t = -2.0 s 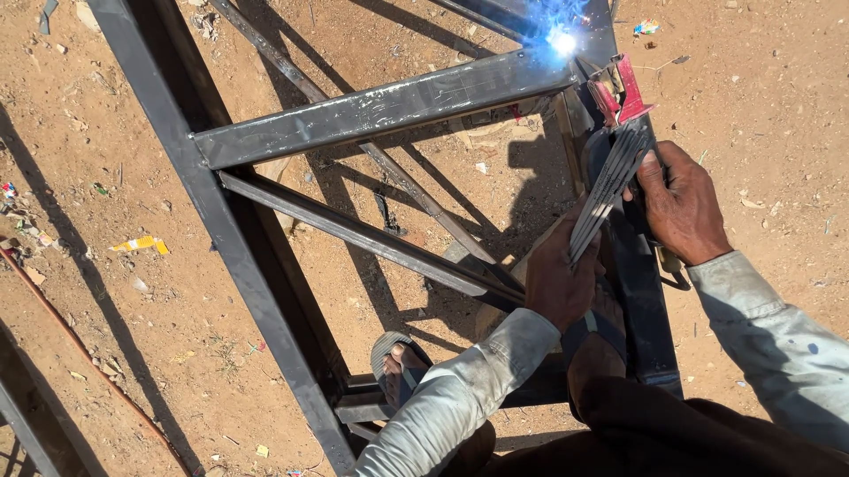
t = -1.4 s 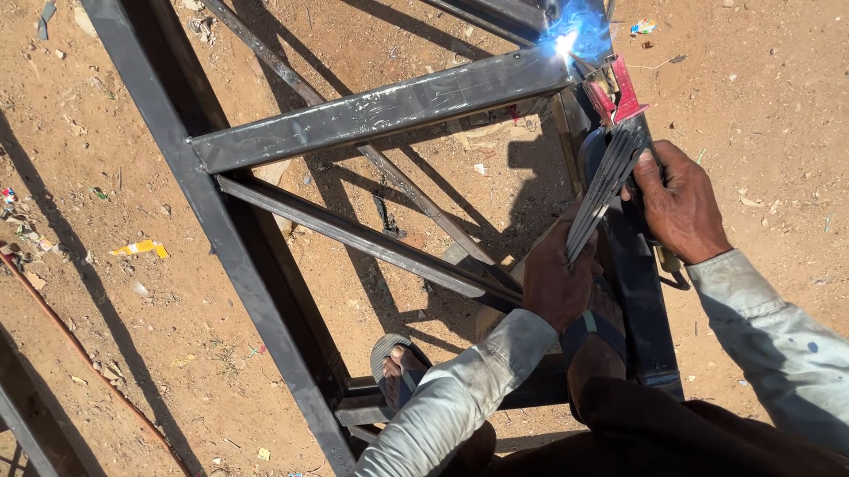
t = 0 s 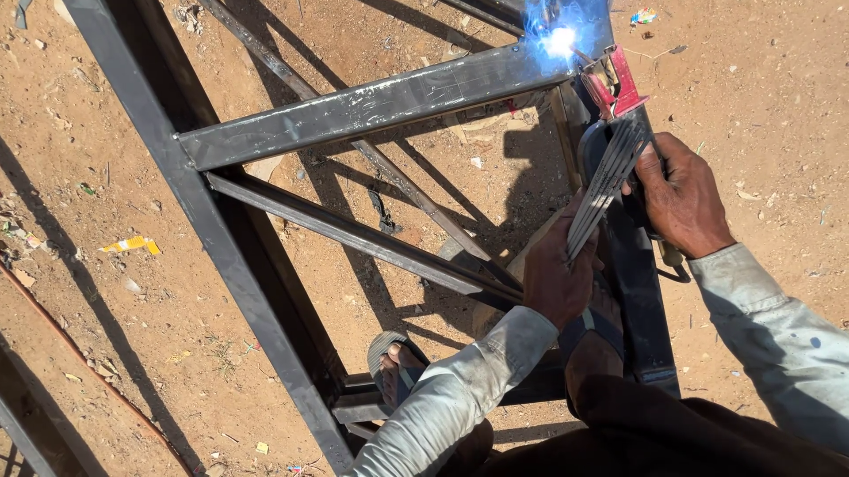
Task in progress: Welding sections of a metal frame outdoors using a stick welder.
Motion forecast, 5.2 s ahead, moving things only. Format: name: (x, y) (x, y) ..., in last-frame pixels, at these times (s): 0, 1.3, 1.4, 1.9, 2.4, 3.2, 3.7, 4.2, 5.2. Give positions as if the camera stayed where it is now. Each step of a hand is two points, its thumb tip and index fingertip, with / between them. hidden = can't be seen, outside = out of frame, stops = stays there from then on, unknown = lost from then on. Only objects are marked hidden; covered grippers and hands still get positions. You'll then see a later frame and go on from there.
red and black electrode holder: (631, 123) (650, 127) (643, 128) (632, 124) (631, 121) (630, 121) (629, 118) (629, 116) (638, 123)
bundle of welding rods: (604, 186) (630, 203) (623, 197) (614, 191) (613, 189) (613, 189) (611, 189) (612, 189) (622, 195)
short welding rod stub: (580, 56) (597, 51) (593, 58) (582, 62) (583, 59) (582, 58) (583, 58) (582, 59) (589, 61)
left hand: (597, 226)/(590, 200) (610, 244)/(600, 195) (605, 243)/(594, 196) (602, 233)/(586, 193) (601, 232)/(585, 194) (600, 226)/(585, 190) (601, 228)/(587, 190) (600, 232)/(585, 190) (605, 237)/(593, 192)
right hand: (636, 146)/(629, 161) (664, 155)/(652, 157) (655, 159)/(651, 159) (645, 149)/(644, 155) (645, 146)/(643, 153) (648, 148)/(644, 151) (645, 147)/(643, 148) (644, 144)/(643, 150) (653, 158)/(650, 153)

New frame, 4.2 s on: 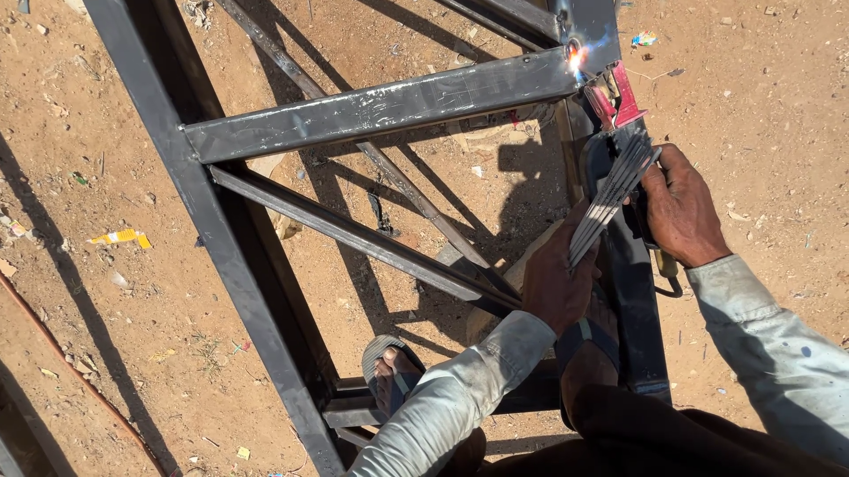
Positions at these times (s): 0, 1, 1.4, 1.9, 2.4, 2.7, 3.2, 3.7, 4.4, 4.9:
bundle of welding rods: (610, 201) (619, 208) (618, 203) (617, 201) (618, 200) (618, 200) (618, 200) (619, 197) (623, 213) (616, 208)
right hand: (642, 159)/(640, 166) (650, 174)/(647, 169) (650, 170)/(647, 163) (646, 170)/(645, 166) (647, 168)/(646, 163) (646, 167)/(642, 162) (648, 165)/(644, 164) (647, 163)/(645, 167) (642, 178)/(650, 166) (635, 178)/(646, 174)

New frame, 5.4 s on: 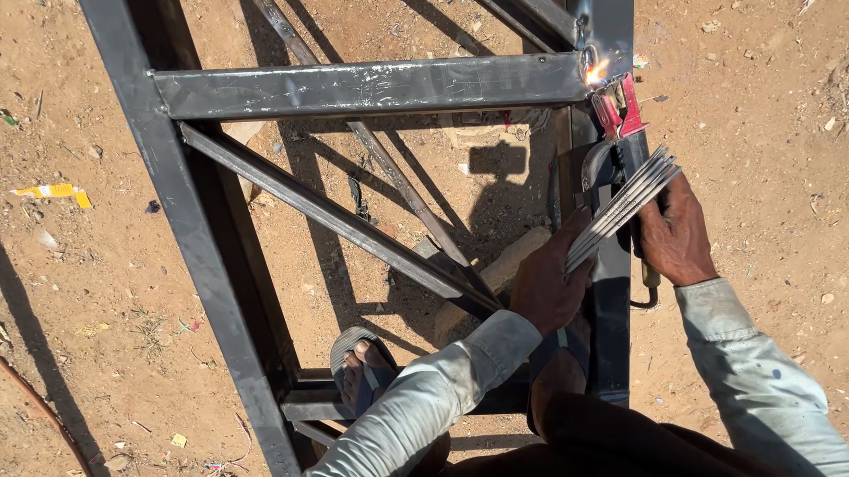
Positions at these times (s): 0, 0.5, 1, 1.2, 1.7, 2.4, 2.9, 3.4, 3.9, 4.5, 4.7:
red and black electrode holder: (631, 147) (628, 147) (628, 147) (655, 161) (635, 155) (633, 151) (630, 151) (626, 150) (639, 168) (635, 148) (632, 146)
bundle of welding rods: (620, 209) (618, 209) (619, 210) (644, 234) (639, 221) (638, 216) (637, 216) (632, 215) (654, 239) (662, 214) (663, 212)
short welding rod stub: (597, 86) (594, 86) (593, 89) (623, 83) (593, 94) (593, 96) (589, 95) hidden hidden hidden hidden
left hand: (592, 255)/(584, 211) (591, 256)/(583, 212) (592, 256)/(583, 214) (606, 273)/(609, 220) (604, 267)/(599, 214) (601, 266)/(594, 221) (598, 267)/(585, 230) (596, 261)/(589, 217) (609, 281)/(605, 222) (614, 268)/(601, 214) (614, 266)/(600, 215)
right hand: (636, 186)/(641, 180) (636, 186)/(644, 184) (636, 185)/(643, 181) (643, 205)/(655, 178) (633, 201)/(645, 164) (632, 195)/(643, 167) (631, 196)/(643, 166) (627, 194)/(640, 162) (639, 241)/(662, 179) (634, 213)/(658, 168) (633, 210)/(658, 166)

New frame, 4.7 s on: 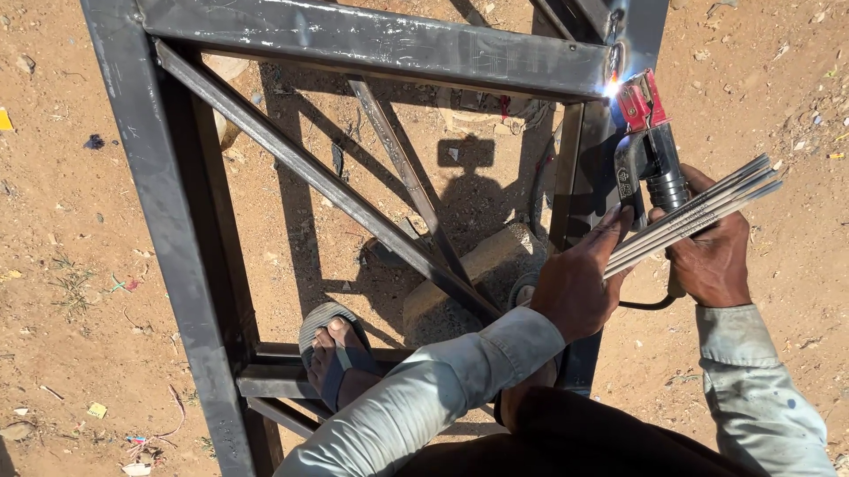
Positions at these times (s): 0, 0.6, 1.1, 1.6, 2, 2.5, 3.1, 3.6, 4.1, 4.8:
red and black electrode holder: (657, 150) (652, 148) (677, 157) (711, 200) (824, 197) (775, 203) (756, 200) (755, 229) (765, 218) (726, 227)
bundle of welding rods: (685, 219) (681, 216) (711, 246) (737, 255) (594, 227) (581, 248) (610, 211) (640, 162) (642, 156) (639, 155)
long welding rod: hidden hidden hidden hidden (632, 193) (613, 225) (638, 216) (671, 198) (656, 194) (608, 200)
left hand: (627, 266)/(619, 214) (625, 264)/(615, 211) (632, 280)/(638, 223) (683, 324)/(688, 274) (612, 230)/(601, 219) (607, 245)/(603, 258) (641, 210)/(645, 223) (616, 220)/(600, 232) (619, 221)/(603, 205) (577, 220)/(574, 201)
right hand: (648, 214)/(676, 173) (645, 212)/(673, 171) (670, 208)/(698, 169) (827, 262)/(693, 224) (821, 271)/(769, 189) (744, 275)/(748, 215) (726, 247)/(767, 213) (751, 282)/(715, 232) (757, 279)/(739, 212) (727, 293)/(707, 253)

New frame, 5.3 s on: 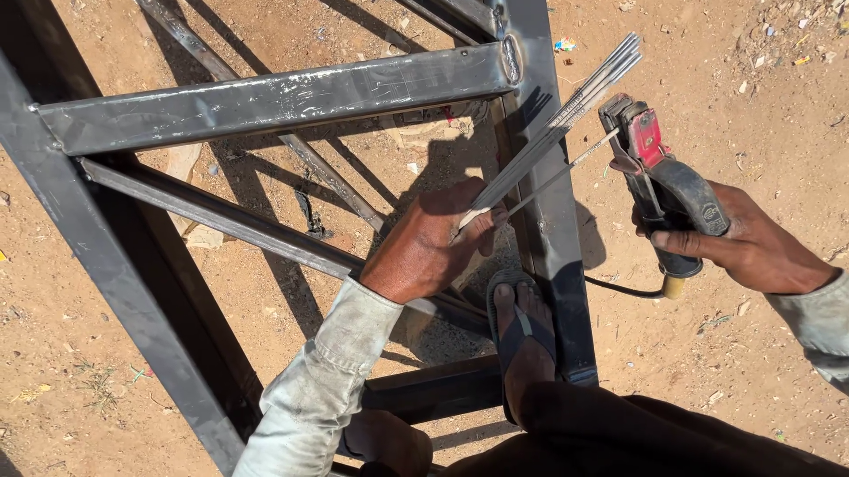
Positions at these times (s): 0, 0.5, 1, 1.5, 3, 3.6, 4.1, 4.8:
red and black electrode holder: (659, 183) (729, 189) (755, 211) (728, 228) (757, 324) (713, 320) (707, 317) (706, 314)
bundle of welding rods: (531, 155) (489, 143) (401, 57) (337, 53) (509, 155) (670, 380) stops
long welding rod: (536, 193) (587, 144) (610, 106) (583, 112) (682, 137) (652, 172) (643, 181) (642, 179)
left hand: (494, 219)/(487, 213) (447, 193)/(459, 165) (419, 113)/(395, 89) (393, 112)/(344, 94) (524, 200)/(531, 186) (599, 377)/(632, 332) (598, 385)/(627, 330) (605, 373)/(626, 332)
right hand: (651, 242)/(643, 215) (757, 244)/(699, 201) (816, 300)/(693, 221) (741, 237)/(679, 236) (741, 365)/(737, 305) (662, 363)/(679, 301) (645, 360)/(671, 297) (646, 353)/(679, 295)

